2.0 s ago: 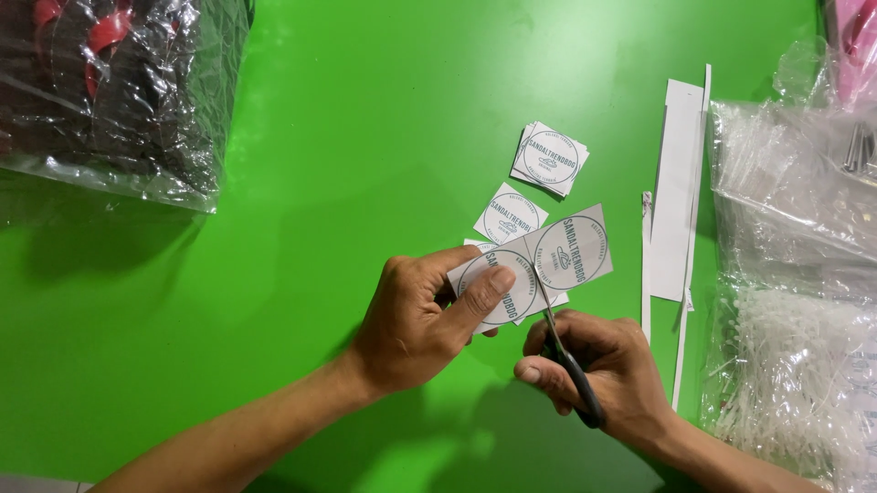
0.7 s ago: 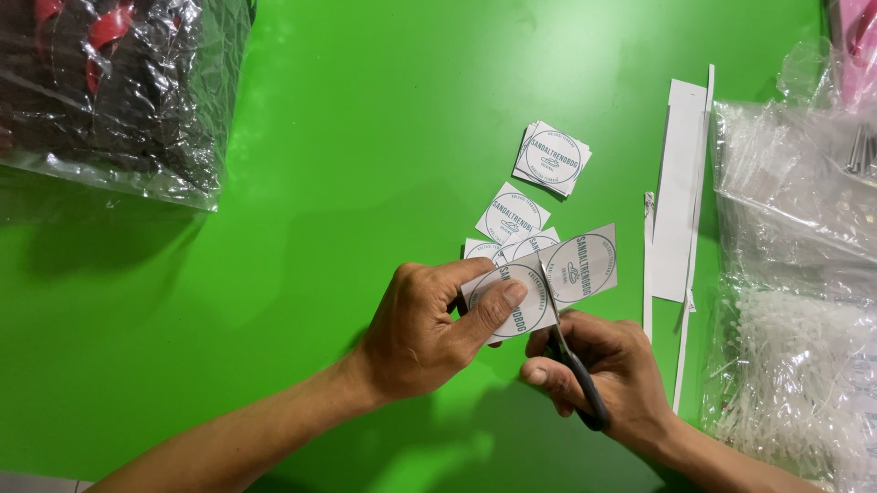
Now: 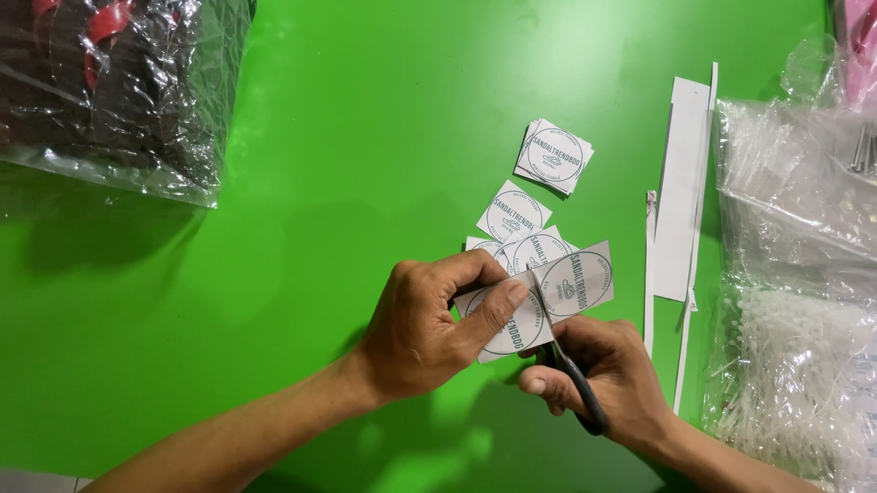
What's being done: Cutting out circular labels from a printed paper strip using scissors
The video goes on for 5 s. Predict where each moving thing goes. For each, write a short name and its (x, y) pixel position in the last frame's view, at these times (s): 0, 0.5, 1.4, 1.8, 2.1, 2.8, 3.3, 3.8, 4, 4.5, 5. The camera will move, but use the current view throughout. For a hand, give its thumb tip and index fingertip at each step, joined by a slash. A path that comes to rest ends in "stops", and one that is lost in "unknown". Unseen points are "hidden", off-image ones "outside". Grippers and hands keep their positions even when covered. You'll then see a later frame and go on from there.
black-handled scissors: (565, 359) (564, 362) (563, 356) (571, 352) (601, 385) (650, 278) (638, 275) (701, 309) stops
printed paper label strip: (534, 301) (535, 304) (531, 299) (526, 289) (520, 294) (507, 274) hidden hidden hidden hidden hidden
loose bunch of square labels: (523, 253) (523, 253) (523, 253) (523, 253) (523, 253) (523, 253) (523, 253) (518, 281) (516, 285) (524, 331) hidden
single square label: (514, 214) (514, 214) (514, 214) (514, 214) (514, 214) (514, 214) (514, 214) (514, 214) (519, 217) (507, 254) (473, 298)
left hand: (521, 291)/(503, 310) (522, 292)/(501, 313) (520, 286)/(499, 307) (512, 275)/(498, 296) (514, 274)/(502, 294) (518, 260)/(508, 255) (466, 254)/(446, 213) (473, 266)/(473, 222) (477, 265)/(483, 224) (458, 269)/(496, 232) (486, 248)/(485, 279)
right hand: (525, 381)/(533, 374) (523, 379)/(538, 379) (520, 368)/(553, 388) (514, 358)/(529, 372) (514, 351)/(539, 366) (623, 293)/(633, 239) (621, 307)/(638, 250) (528, 294)/(563, 233) (514, 287)/(542, 229) (523, 277)/(524, 235) (528, 286)/(502, 289)

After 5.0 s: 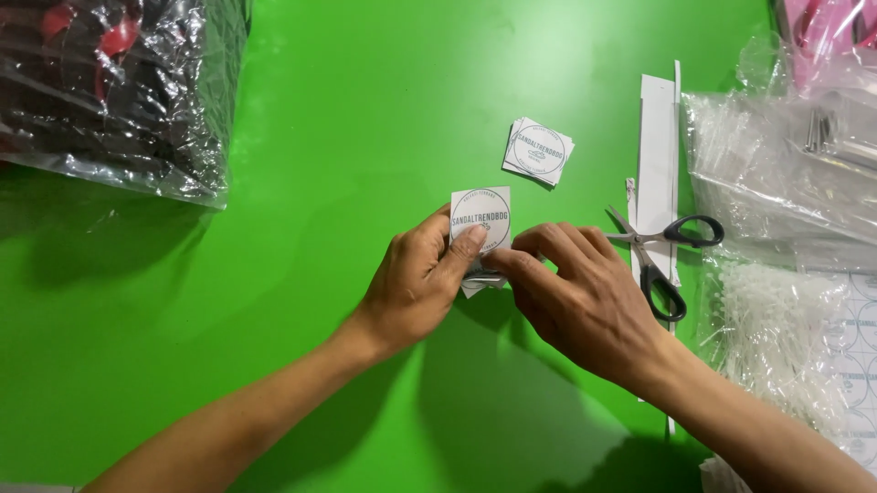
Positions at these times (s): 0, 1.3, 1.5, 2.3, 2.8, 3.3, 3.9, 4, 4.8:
loose bunch of square labels: (481, 267) (515, 242) (510, 229) (525, 228) (551, 149) hidden hidden hidden hidden
neat stack of square labels: (537, 152) (537, 152) (537, 152) (537, 152) (537, 152) (546, 197) (541, 225) (526, 241) (511, 256)
left hand: (480, 226)/(480, 256) (481, 265)/(507, 237) (475, 251)/(490, 208) (486, 269)/(477, 222) (480, 261)/(465, 201) (484, 263)/(473, 207) (501, 268)/(489, 227) (519, 276)/(498, 235) (490, 264)/(494, 246)
right hand: (520, 263)/(496, 266) (525, 245)/(523, 234) (523, 251)/(522, 193) (528, 242)/(511, 211) (537, 191)/(542, 103) (542, 233)/(531, 174) (536, 256)/(536, 204) (533, 263)/(521, 215) (517, 269)/(502, 240)

